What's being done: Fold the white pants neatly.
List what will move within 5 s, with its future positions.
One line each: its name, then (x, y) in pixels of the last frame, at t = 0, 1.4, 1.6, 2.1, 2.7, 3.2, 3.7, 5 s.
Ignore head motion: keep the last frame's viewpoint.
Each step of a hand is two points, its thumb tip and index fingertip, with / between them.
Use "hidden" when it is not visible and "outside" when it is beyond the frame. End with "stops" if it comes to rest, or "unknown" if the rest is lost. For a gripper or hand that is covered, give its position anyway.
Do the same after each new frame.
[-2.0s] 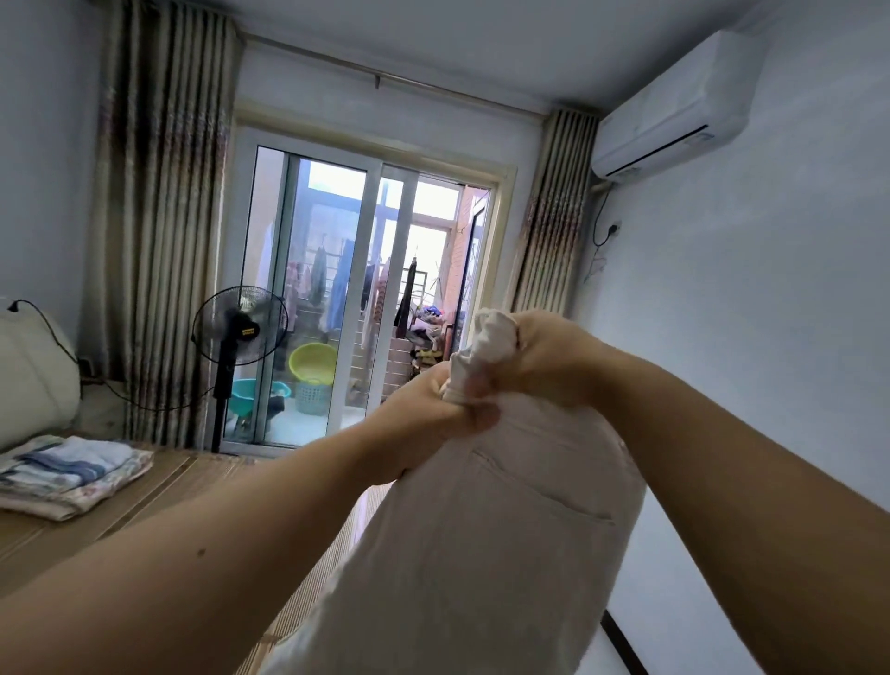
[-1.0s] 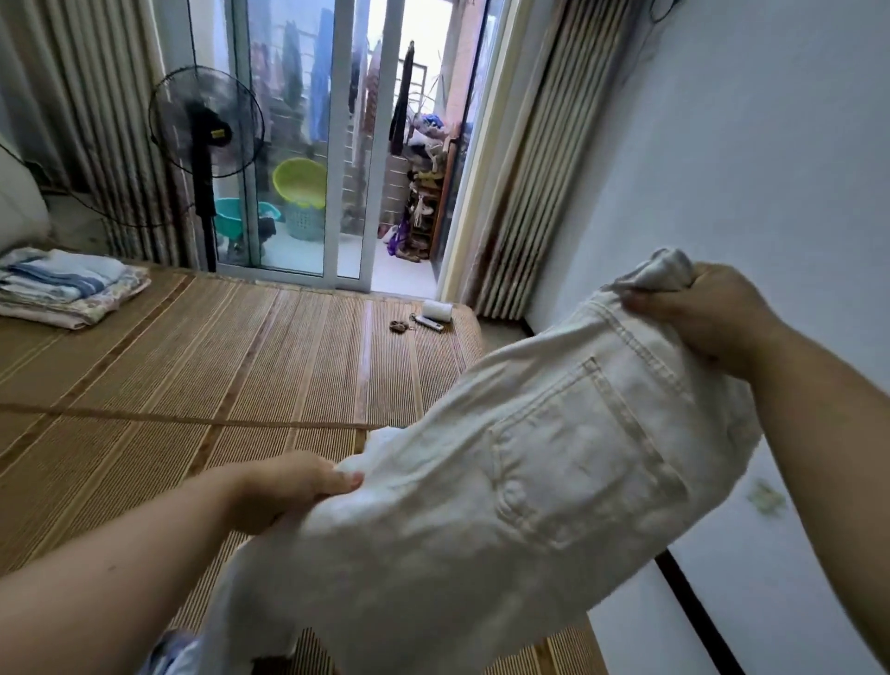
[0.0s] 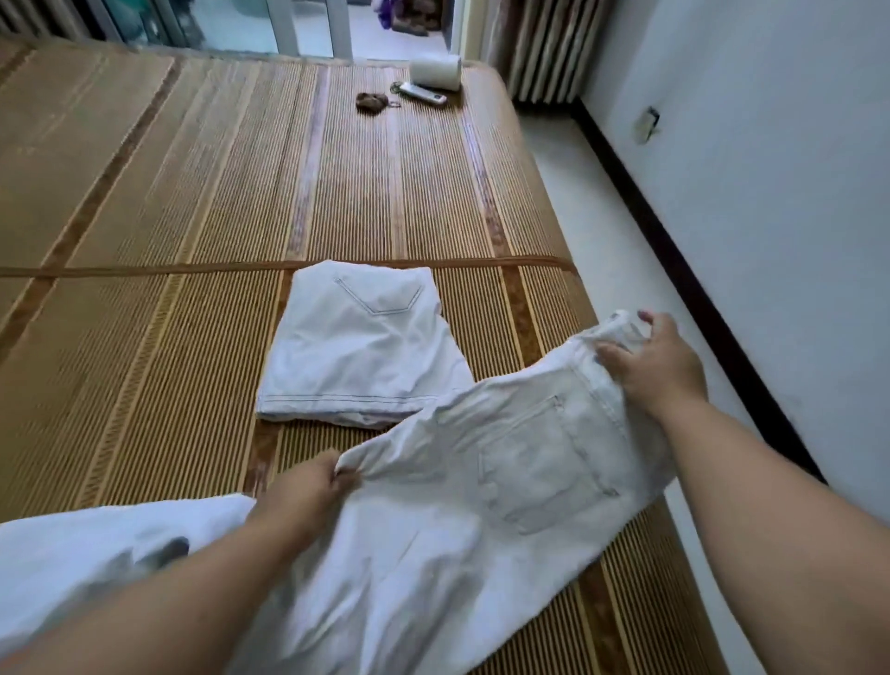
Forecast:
white pants with frayed hems: (417, 543) (320, 584) (274, 599) (176, 674) outside outside outside outside
left hand: (356, 471)/(342, 481) (195, 652)/(226, 565) (186, 647)/(217, 626) (83, 567)/(119, 622) outside outside outside outside
right hand: (591, 345)/(630, 318) (332, 649)/(363, 669) (329, 655)/(325, 628) outside outside outside outside outside

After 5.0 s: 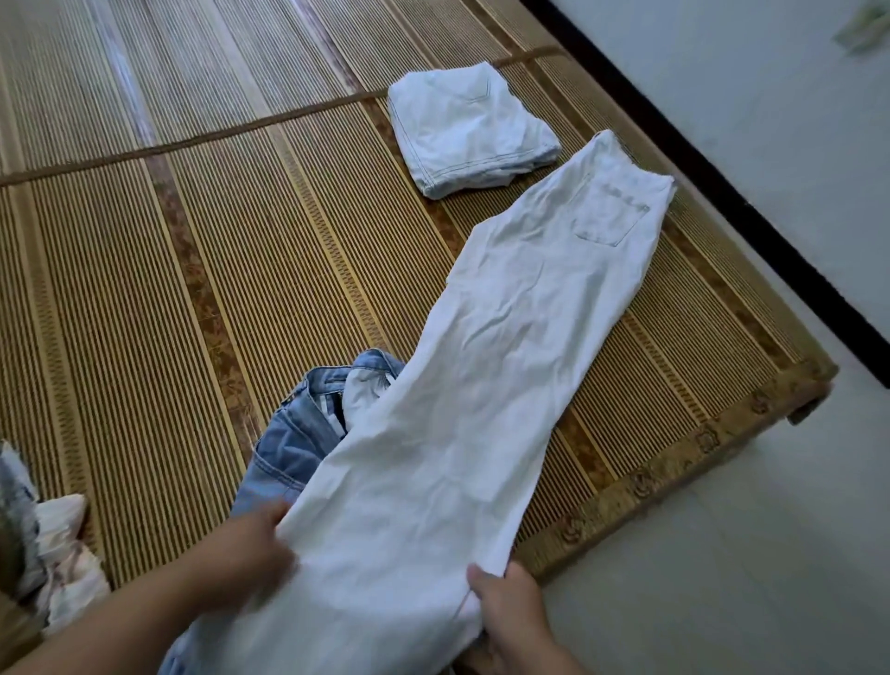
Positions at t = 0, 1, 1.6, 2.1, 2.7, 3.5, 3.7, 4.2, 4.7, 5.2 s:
white pants with frayed hems: (487, 369) (473, 382) (455, 337) (443, 338) (447, 321) (429, 320) (423, 324) (439, 376) (445, 342) (434, 365)
left hand: (283, 568)/(315, 532) (284, 596)/(301, 521) (178, 419)/(230, 416) (296, 411)/(298, 403) (321, 381)/(314, 369) (314, 409)/(263, 383) (320, 440)/(304, 342) (307, 389)/(279, 398) (272, 354)/(261, 350) (290, 459)/(310, 461)
right hand: (465, 568)/(473, 562) (452, 545)/(445, 534) (395, 374)/(408, 339) (402, 404)/(406, 423) (374, 342)/(363, 365) (381, 361)/(382, 359) (392, 347)/(377, 319) (413, 351)/(373, 341) (454, 353)/(485, 355) (295, 582)/(300, 554)

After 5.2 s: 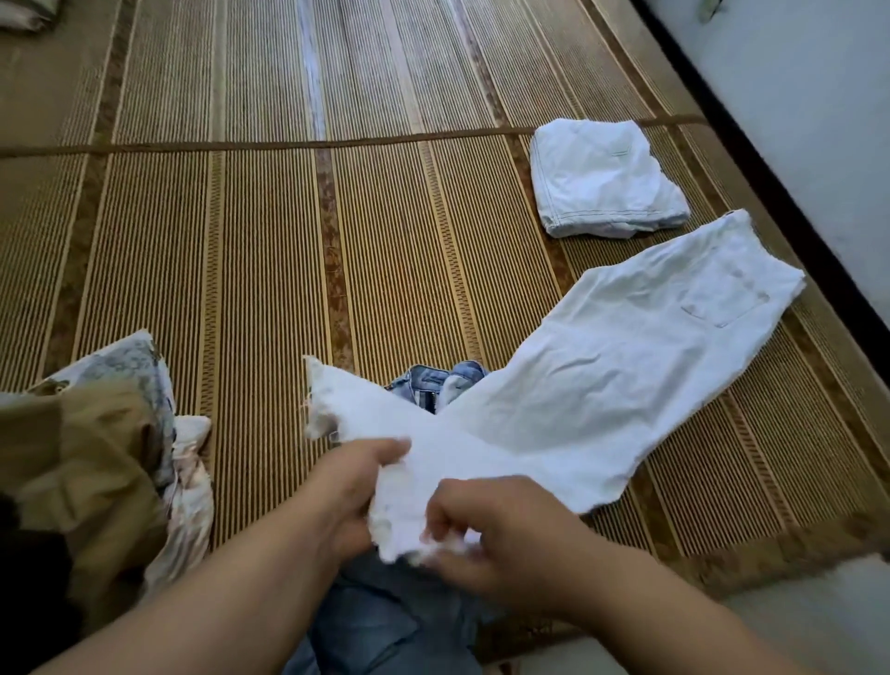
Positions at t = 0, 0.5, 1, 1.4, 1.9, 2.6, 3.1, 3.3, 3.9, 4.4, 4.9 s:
white pants with frayed hems: (570, 397) (511, 404) (493, 419) (479, 412) (476, 409) (522, 382) (564, 347) (552, 365) (507, 382) (543, 406) (521, 406)
left hand: (417, 442)/(424, 449) (315, 612)/(290, 567) (281, 515)/(232, 467) (305, 550)/(310, 544) (309, 529)/(334, 518) (371, 428)/(323, 353) (405, 358)/(419, 350) (397, 367)/(378, 359) (278, 569)/(280, 533) (275, 577)/(268, 560) (286, 567)/(286, 540)
right hand: (425, 550)/(430, 528) (412, 522)/(425, 471) (394, 473)/(414, 423) (407, 510)/(424, 461) (322, 612)/(321, 507) (477, 479)/(449, 486) (559, 418)/(544, 411) (483, 450)/(462, 451) (603, 321)/(556, 305) (683, 319)/(707, 313) (497, 424)/(516, 366)

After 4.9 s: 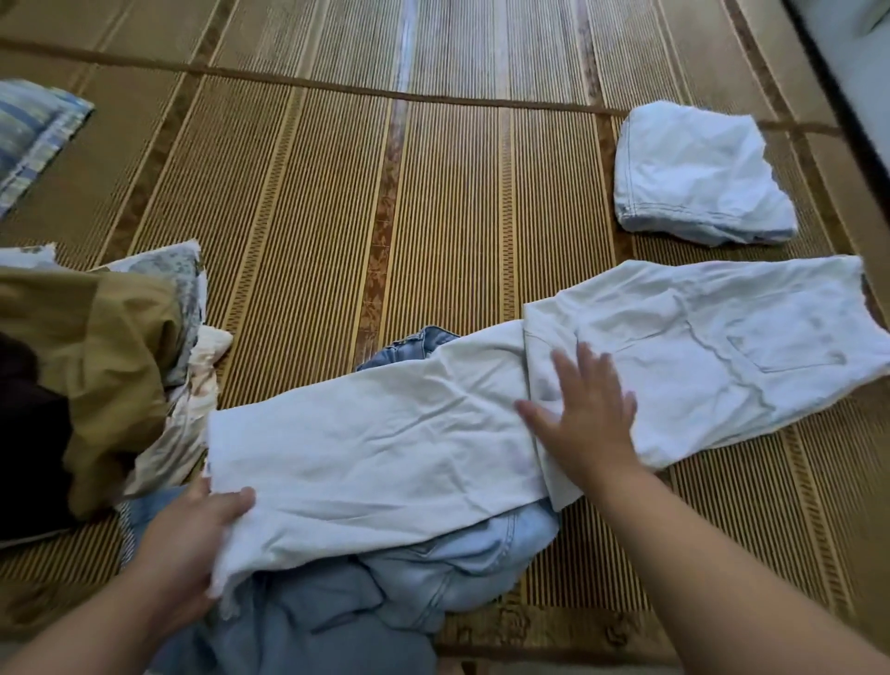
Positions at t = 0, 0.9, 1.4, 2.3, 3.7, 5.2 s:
white pants with frayed hems: (542, 387) (530, 390) (507, 412) (491, 423) (441, 416) (522, 416)
left hand: (258, 487)/(265, 460) (244, 461)/(254, 452) (305, 434)/(295, 457) (219, 507)/(296, 423) (180, 402)/(204, 393) (441, 446)/(463, 427)
right hand: (511, 400)/(548, 346) (431, 517)/(427, 507) (356, 542)/(366, 528) (217, 579)/(265, 561) (231, 672)/(235, 642) (530, 467)/(543, 452)

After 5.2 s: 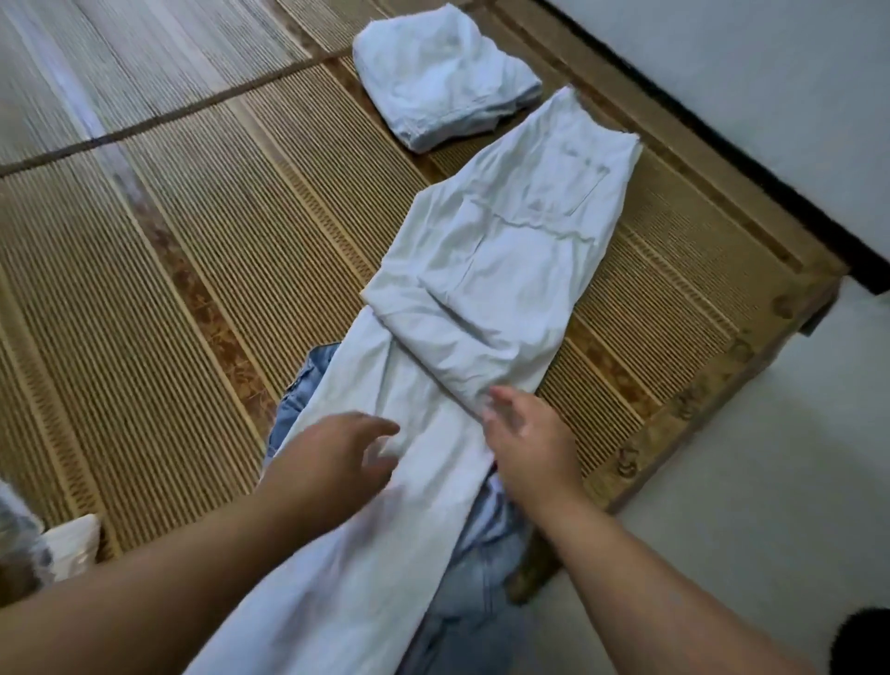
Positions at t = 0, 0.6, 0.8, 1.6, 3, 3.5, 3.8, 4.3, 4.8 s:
white pants with frayed hems: (452, 362) (483, 356) (486, 345) (390, 403) (395, 428) (372, 416) (417, 362) (472, 294) (519, 245)
left hand: (405, 441)/(411, 409) (479, 293)/(442, 266) (473, 274)/(439, 257) (191, 396)/(232, 393) (202, 602)/(200, 610) (110, 582)/(188, 502) unknown
right hand: (488, 397)/(489, 377) (549, 255)/(566, 251) (563, 253)/(564, 255) (442, 554)/(435, 524) (380, 674)/(359, 608) (400, 631)/(352, 630) unknown

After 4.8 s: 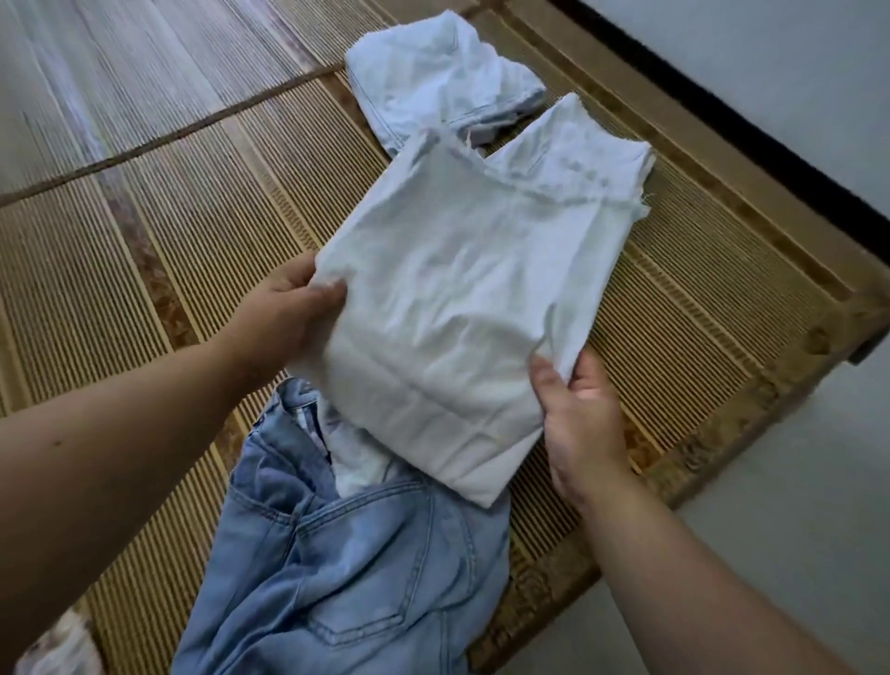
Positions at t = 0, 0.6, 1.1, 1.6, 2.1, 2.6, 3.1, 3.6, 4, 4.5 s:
white pants with frayed hems: (480, 285) (484, 303) (464, 310) (463, 307) (454, 300) (503, 264) (539, 248) (542, 289) (533, 296) (559, 298)
left hand: (349, 285)/(363, 277) (356, 362)/(366, 359) (331, 410)/(322, 418) (358, 430)/(374, 359) (321, 430)/(347, 361) (369, 355)/(386, 346) (466, 145)/(457, 144) (540, 241)/(510, 197) (528, 262)/(499, 205) (511, 332)/(453, 294)
right hand: (529, 351)/(534, 329) (519, 373)/(526, 355) (487, 409)/(519, 389) (414, 439)/(455, 379) (466, 471)/(465, 440) (710, 331)/(725, 345) (644, 132)/(639, 112) (538, 239)/(535, 198) (552, 261)/(562, 203) (627, 260)/(672, 234)

